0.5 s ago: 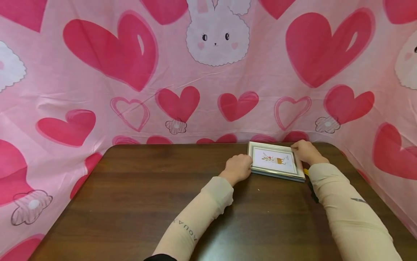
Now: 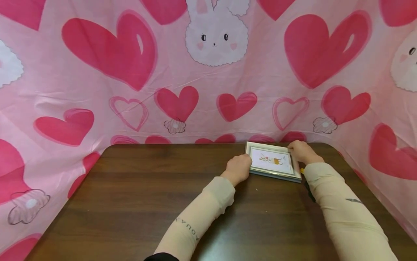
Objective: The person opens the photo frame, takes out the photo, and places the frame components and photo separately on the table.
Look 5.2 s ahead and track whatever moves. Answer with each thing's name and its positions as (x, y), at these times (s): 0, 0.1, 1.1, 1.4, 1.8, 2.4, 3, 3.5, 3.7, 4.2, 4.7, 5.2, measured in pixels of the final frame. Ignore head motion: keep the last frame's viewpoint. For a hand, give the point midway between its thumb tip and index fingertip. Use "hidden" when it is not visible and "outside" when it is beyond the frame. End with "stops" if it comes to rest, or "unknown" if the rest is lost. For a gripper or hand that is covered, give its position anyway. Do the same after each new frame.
white photo frame: (272, 161) (270, 161) (263, 165) (261, 167) (257, 168) (250, 172) (245, 175) (239, 177) (237, 178) (233, 183) (230, 185) (226, 189)
left hand: (247, 169) (247, 169) (237, 164) (233, 164) (227, 167) (221, 166) (215, 169) (210, 167) stops
right hand: (291, 152) (290, 153) (287, 156) (286, 158) (284, 161) (279, 166) (275, 173) (269, 180) (267, 184) (259, 191) (251, 199) (248, 206)

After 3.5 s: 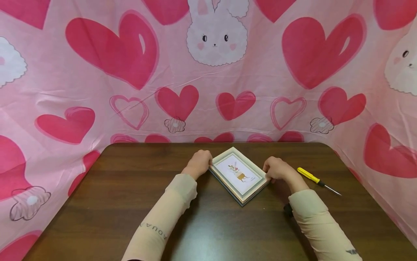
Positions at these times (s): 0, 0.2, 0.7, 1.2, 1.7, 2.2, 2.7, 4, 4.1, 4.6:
white photo frame: (238, 175) (236, 176) (232, 180) (229, 183) (225, 187) stops
left hand: (209, 166) (208, 165) (206, 164) (206, 163) (208, 163) (203, 171) (203, 192) (204, 202) stops
right hand: (267, 179) (265, 182) (257, 189) (250, 196) (246, 203) (245, 170) (244, 169) (242, 169) (241, 169) (245, 165)

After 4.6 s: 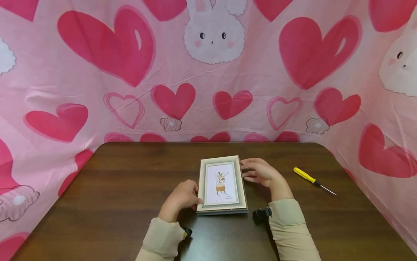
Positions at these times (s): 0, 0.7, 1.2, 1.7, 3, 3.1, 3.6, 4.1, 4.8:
white photo frame: (222, 184) (222, 184) (221, 183) (221, 181) (222, 178) (223, 178) (224, 178) (222, 177) (220, 175)
left hand: (200, 202) (201, 202) (200, 201) (201, 200) (206, 200) (207, 200) (212, 200) (217, 172) (224, 174)
right hand: (242, 164) (241, 164) (241, 163) (241, 161) (237, 153) (237, 152) (237, 149) (235, 148) (230, 148)

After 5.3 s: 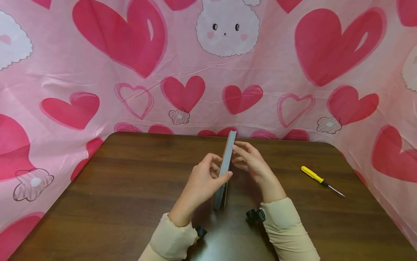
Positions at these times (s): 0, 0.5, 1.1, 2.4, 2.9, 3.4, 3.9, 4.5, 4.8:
white photo frame: (225, 170) (223, 169) (223, 169) (214, 168) (213, 168) (215, 170) (218, 171) (221, 173) (224, 174)
left hand: (227, 169) (223, 168) (221, 168) (200, 165) (195, 166) (194, 171) (197, 175) (202, 180) (204, 184)
right hand: (235, 146) (232, 159) (230, 173) (227, 175) (228, 173) (232, 171) (234, 174) (239, 174) (241, 173)

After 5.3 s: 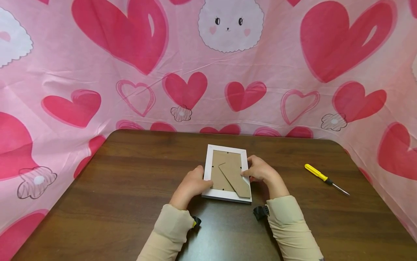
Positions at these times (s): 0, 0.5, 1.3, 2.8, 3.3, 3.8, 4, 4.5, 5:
yellow-handled screwdriver: (326, 179) (326, 179) (326, 179) (326, 179) (317, 178) (311, 177) (309, 177) (307, 158) (318, 157)
right hand: (244, 171) (244, 171) (254, 163) unknown

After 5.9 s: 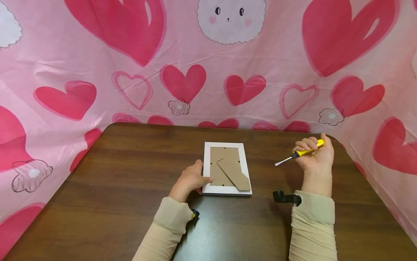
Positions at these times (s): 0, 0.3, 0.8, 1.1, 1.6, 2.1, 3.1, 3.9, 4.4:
yellow-handled screwdriver: (300, 153) (283, 153) (252, 151) (237, 155) (232, 158) stops
right hand: (323, 138) (308, 137) (274, 137) (257, 139) (248, 145) (245, 147) (246, 149) stops

